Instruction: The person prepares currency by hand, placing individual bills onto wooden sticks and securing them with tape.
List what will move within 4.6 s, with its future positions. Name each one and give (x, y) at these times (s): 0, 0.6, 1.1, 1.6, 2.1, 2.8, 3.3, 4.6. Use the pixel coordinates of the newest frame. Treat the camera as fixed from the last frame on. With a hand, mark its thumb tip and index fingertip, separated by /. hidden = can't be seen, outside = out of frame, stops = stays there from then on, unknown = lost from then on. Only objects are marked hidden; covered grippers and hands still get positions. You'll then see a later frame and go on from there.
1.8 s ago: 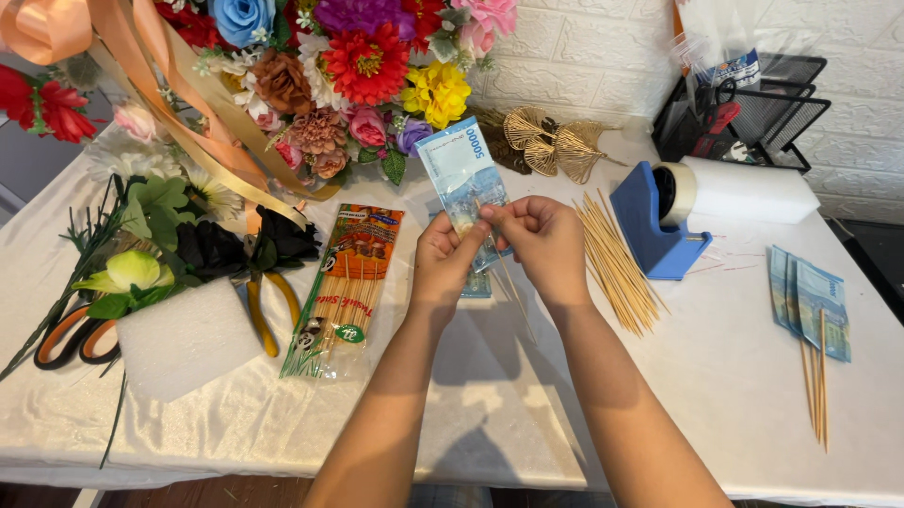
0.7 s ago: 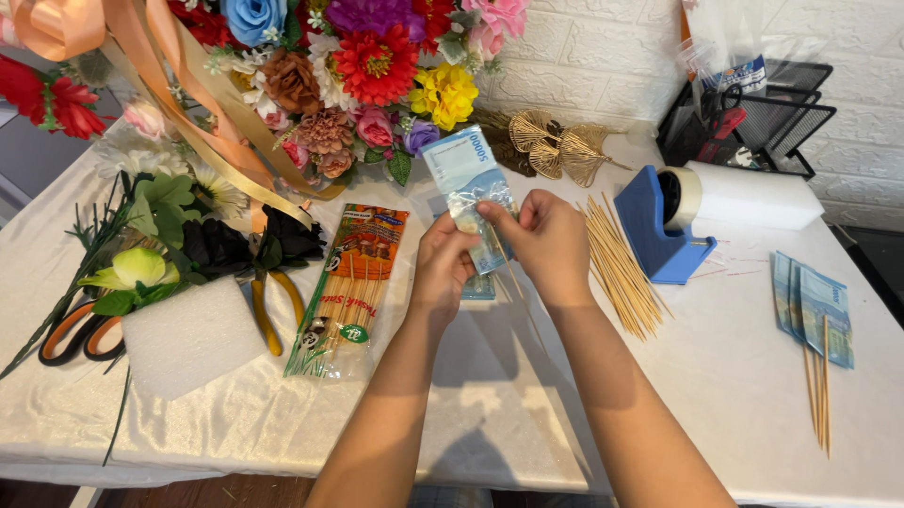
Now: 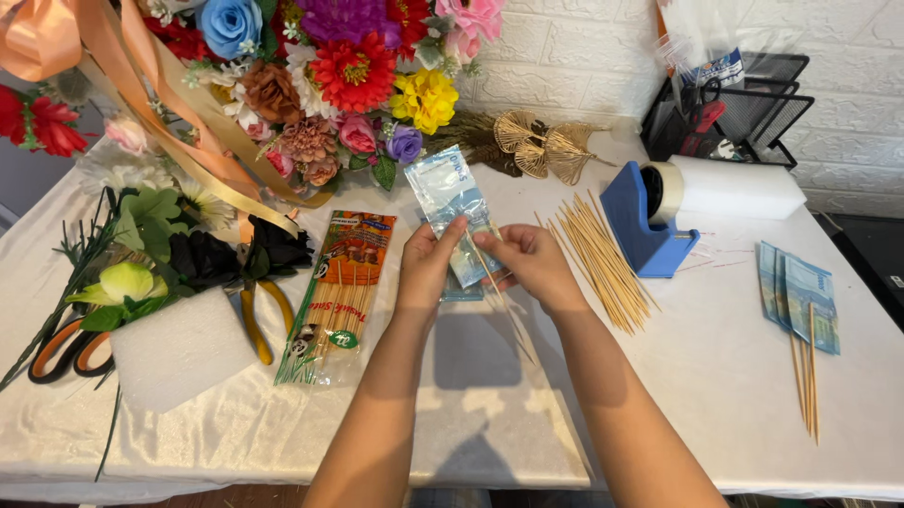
blue banknote on a wooden stick: (455, 214) (464, 234) (465, 239) (460, 244) (446, 242) (822, 246) (831, 302) (819, 301)
blue banknote in clear sleeve: hidden hidden hidden hidden hidden (452, 260) (452, 260) (448, 227)
left hand: (461, 214)/(460, 219) (486, 219)/(485, 230) (497, 218)/(486, 243) (456, 221)/(487, 236) (476, 223)/(470, 236) (465, 261)/(453, 239) (470, 270)/(448, 245) (440, 239)/(437, 227)
right hand: (477, 236)/(486, 241) (471, 254)/(476, 269) (463, 280)/(475, 279) (463, 277)/(470, 284) (479, 299)/(482, 301) (776, 309)/(781, 309) (800, 361)/(804, 373) (592, 248)/(589, 256)

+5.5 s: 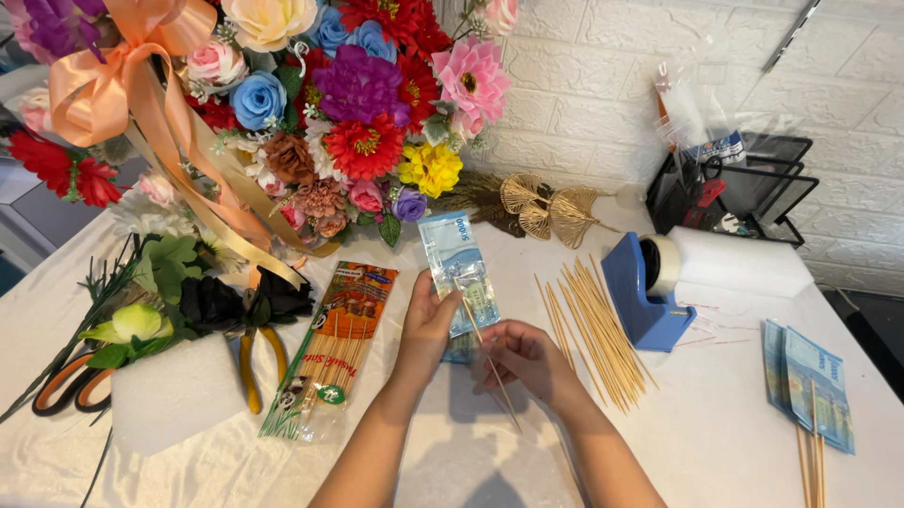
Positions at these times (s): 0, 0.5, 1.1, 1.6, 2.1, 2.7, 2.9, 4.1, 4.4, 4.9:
left hand: (457, 297)/(448, 265) (466, 292)/(460, 270) (471, 298)/(465, 273) (472, 297)/(449, 253) (473, 298)/(454, 258) (472, 300)/(464, 268) (471, 300)/(463, 268) (466, 300)/(458, 277) stops
right hand: (483, 350)/(478, 346) (476, 344)/(470, 340) (477, 342)/(476, 340) (477, 342)/(475, 341) (476, 342)/(474, 339) (475, 341)/(472, 338) (476, 342)/(472, 338) (667, 295)/(668, 302) (686, 304)/(685, 310) (669, 324)/(669, 336)

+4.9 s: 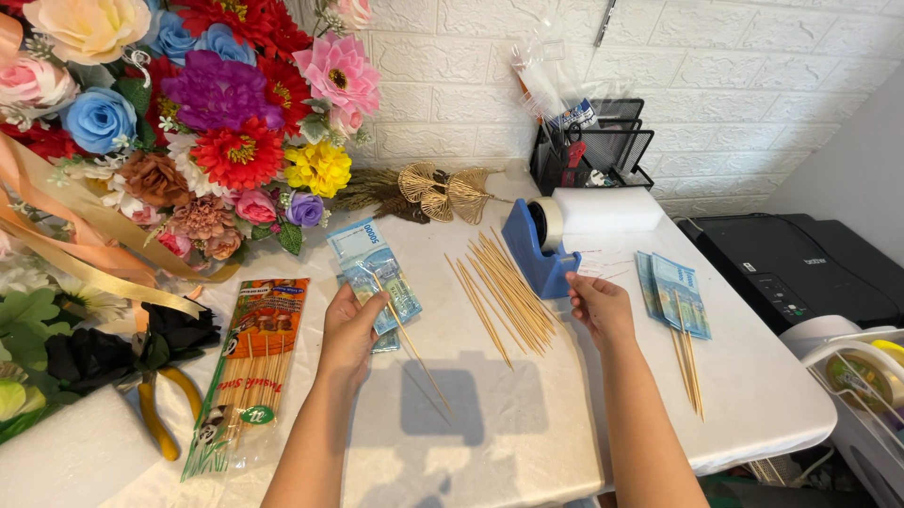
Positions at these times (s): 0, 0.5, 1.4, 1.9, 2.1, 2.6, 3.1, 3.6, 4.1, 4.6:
blue banknote in clear sleeve: (374, 275) (347, 262) (315, 256) (365, 261) (358, 259) (363, 259) (366, 262) (365, 262) (359, 261) (350, 260)
wooden skewer: (408, 340) (395, 331) (371, 318) (410, 330) (405, 328) (403, 330) (404, 334) (403, 333) (397, 331) (391, 332)
piece of clear tape: (569, 267) (567, 265) (581, 273) (516, 289) (446, 299) hidden hidden hidden (416, 277) (371, 293)
left hand: (383, 296)/(371, 276) (361, 284)/(297, 252) (333, 277)/(254, 247) (377, 287)/(368, 279) (380, 279)/(372, 273) (377, 280)/(369, 274) (382, 284)/(374, 279) (383, 286)/(373, 280) (377, 285)/(366, 278) (375, 283)/(369, 279)
right hand: (566, 275)/(569, 285) (567, 277)/(578, 281) (582, 281)/(588, 286) (524, 278)/(522, 276) (452, 279)/(453, 273) (389, 309)/(420, 274) (390, 311)/(415, 279) (391, 311)/(413, 279) (408, 289)/(429, 266) (370, 277)/(379, 279)

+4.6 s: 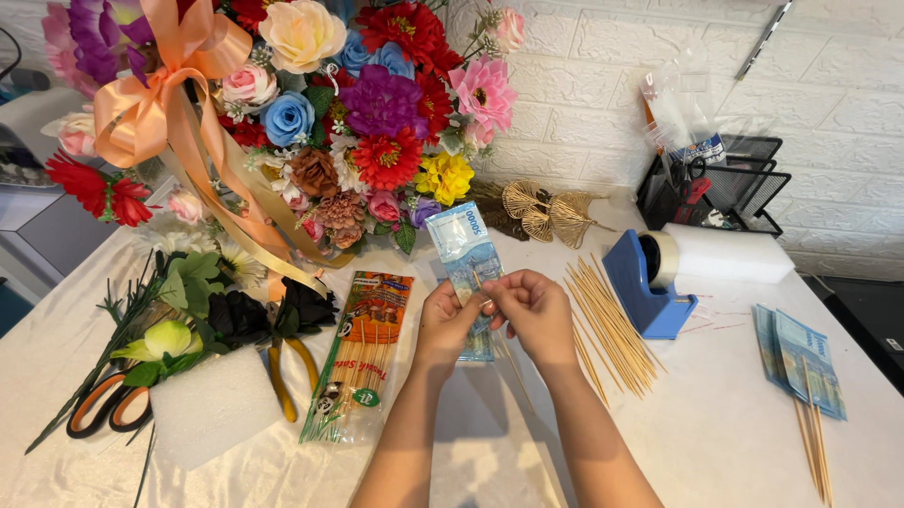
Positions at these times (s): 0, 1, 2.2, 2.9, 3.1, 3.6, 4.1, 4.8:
blue banknote in clear sleeve: (469, 265) (472, 267) (462, 281) (485, 316) (484, 321) (506, 322) stops
wooden skewer: (499, 340) (504, 344) (491, 358) (501, 361) (502, 379) (519, 406) (512, 407) (502, 411)
left hand: (489, 291)/(483, 285) (487, 293)/(483, 291) (463, 281)/(470, 293) (492, 289)/(487, 300) (488, 291)/(482, 307) (511, 309)/(501, 330) (504, 314)/(499, 328) (495, 314)/(492, 329)
right hand: (486, 284)/(493, 288) (480, 277)/(489, 292) (468, 299)/(510, 290) (483, 312)/(489, 332) (479, 326)/(486, 337) (495, 339)/(507, 347) (510, 329)/(514, 343) (504, 332)/(519, 351)

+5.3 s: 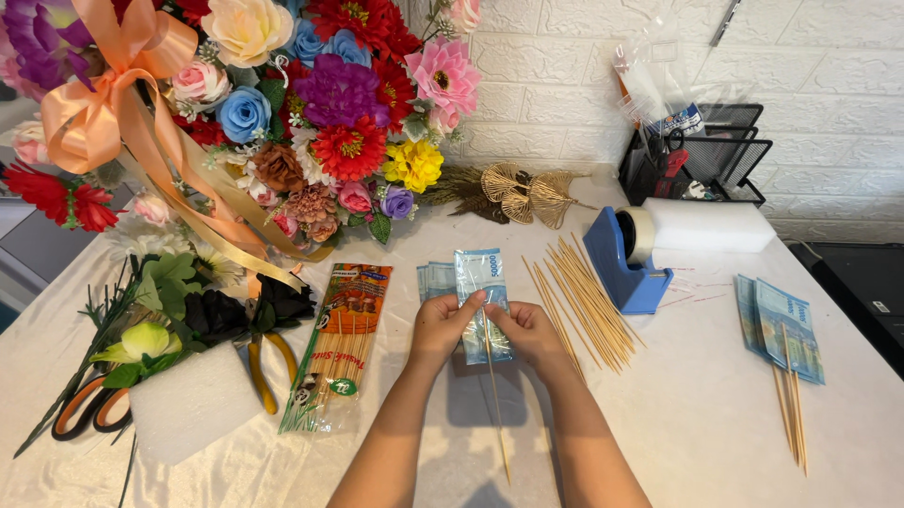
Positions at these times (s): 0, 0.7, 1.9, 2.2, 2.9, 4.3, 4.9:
blue banknote in clear sleeve: (483, 306) (480, 306) (463, 272) (469, 265) (681, 242) (781, 320) (781, 320)
wooden skewer: (494, 391) (492, 390) (482, 356) (493, 354) (677, 338) (812, 397) hidden
blue banknote in clear sleeve: (441, 288) (441, 288) (441, 288) (441, 288) (441, 288) (456, 299) (424, 257)
left hand: (474, 295)/(472, 309) (471, 293)/(468, 310) (472, 289)/(440, 261) (481, 288)/(449, 259) (451, 288)/(445, 273) (461, 304)/(429, 303) (434, 268)/(417, 294)
right hand: (489, 310)/(495, 326) (483, 315)/(487, 322) (472, 326)/(479, 330) (533, 350)/(533, 355) (670, 332)/(655, 329) (712, 321)/(724, 341) (570, 291)/(579, 297)

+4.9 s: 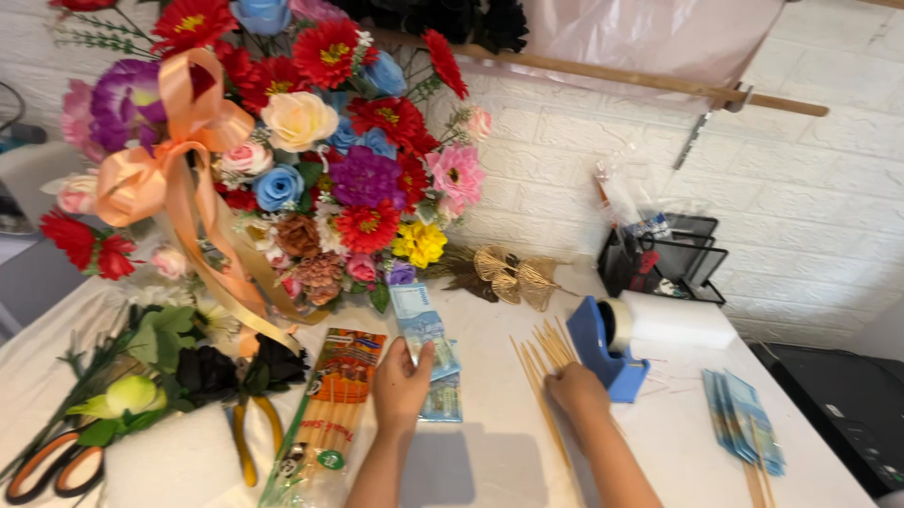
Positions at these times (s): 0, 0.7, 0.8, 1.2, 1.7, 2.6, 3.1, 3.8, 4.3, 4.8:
wooden skewer: hidden (450, 401) (451, 408) (442, 409) (440, 407) (438, 416) (439, 415) (438, 416) (439, 411) (444, 412)
left hand: (432, 344)/(413, 369) (420, 354)/(424, 341) (424, 352)/(425, 336) (434, 358)/(414, 328) (431, 351)/(425, 333) (431, 354)/(427, 347) (433, 355)/(428, 346) (433, 356)/(430, 346) (427, 358)/(424, 350) (436, 357)/(433, 348)
right hand: (555, 376)/(563, 382) (447, 379)/(448, 391) (448, 387)/(449, 401) (436, 391)/(441, 383) (435, 393)/(437, 389) (433, 390)/(433, 393) (432, 387)/(434, 396) (432, 387)/(435, 395) (532, 354)/(531, 357) (631, 351)/(641, 355)

